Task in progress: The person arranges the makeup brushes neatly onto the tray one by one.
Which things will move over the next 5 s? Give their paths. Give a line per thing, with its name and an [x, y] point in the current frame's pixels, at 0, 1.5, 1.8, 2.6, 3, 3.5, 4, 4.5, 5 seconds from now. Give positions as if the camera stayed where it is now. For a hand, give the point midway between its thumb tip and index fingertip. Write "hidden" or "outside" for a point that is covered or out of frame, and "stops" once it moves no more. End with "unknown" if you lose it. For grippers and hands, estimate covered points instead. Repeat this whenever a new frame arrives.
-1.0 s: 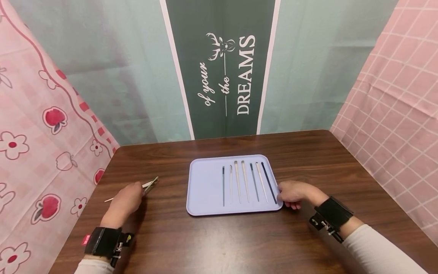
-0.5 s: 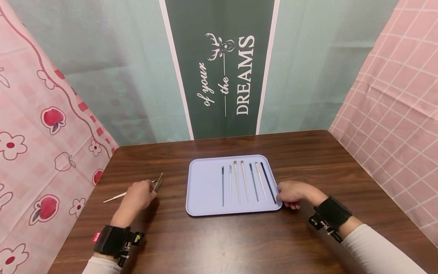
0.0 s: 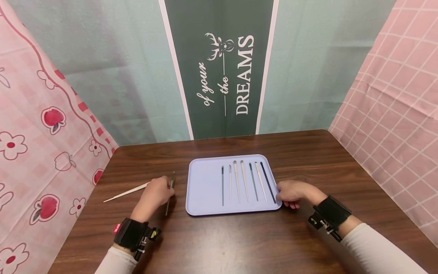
dark teal makeup brush: [170, 193] [207, 184] [209, 184] stops
left hand: [172, 192] [209, 181] [211, 181] [213, 182] [213, 183] [209, 181] [192, 180] [170, 186] [148, 194]

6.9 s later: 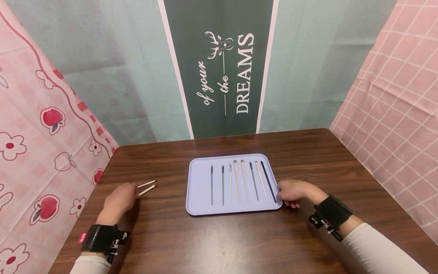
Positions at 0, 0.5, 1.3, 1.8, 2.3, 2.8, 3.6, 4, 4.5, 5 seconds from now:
thick white makeup brush: [140, 194] [152, 191] [164, 193] [177, 188] [190, 182] [197, 185] [202, 184] stops
left hand: [138, 198] [149, 198] [167, 190] [181, 185] [193, 183] [199, 182] [204, 181] stops

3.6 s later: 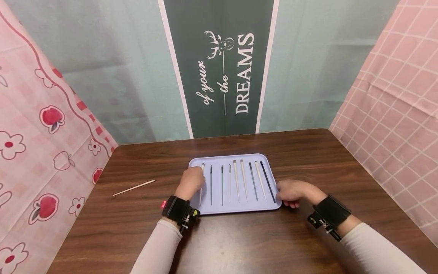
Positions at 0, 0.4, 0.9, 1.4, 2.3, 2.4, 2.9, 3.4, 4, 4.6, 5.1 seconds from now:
left hand: [203, 181] [204, 183] [206, 182] [206, 182] [177, 174] [172, 174] [157, 181] [143, 189] [138, 191] stops

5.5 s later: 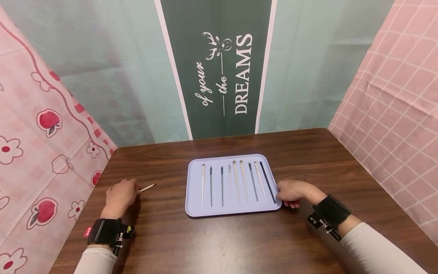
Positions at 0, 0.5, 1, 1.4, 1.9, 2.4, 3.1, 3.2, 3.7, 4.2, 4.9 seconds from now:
thin white makeup brush: [140, 191] [141, 190] [148, 183] [153, 182] [159, 190] [169, 189] [187, 186] [189, 186] [197, 185] [198, 185] hidden
left hand: [139, 194] [138, 193] [144, 188] [149, 187] [160, 189] [170, 187] [189, 183] [190, 183] [195, 183] [197, 183] unknown

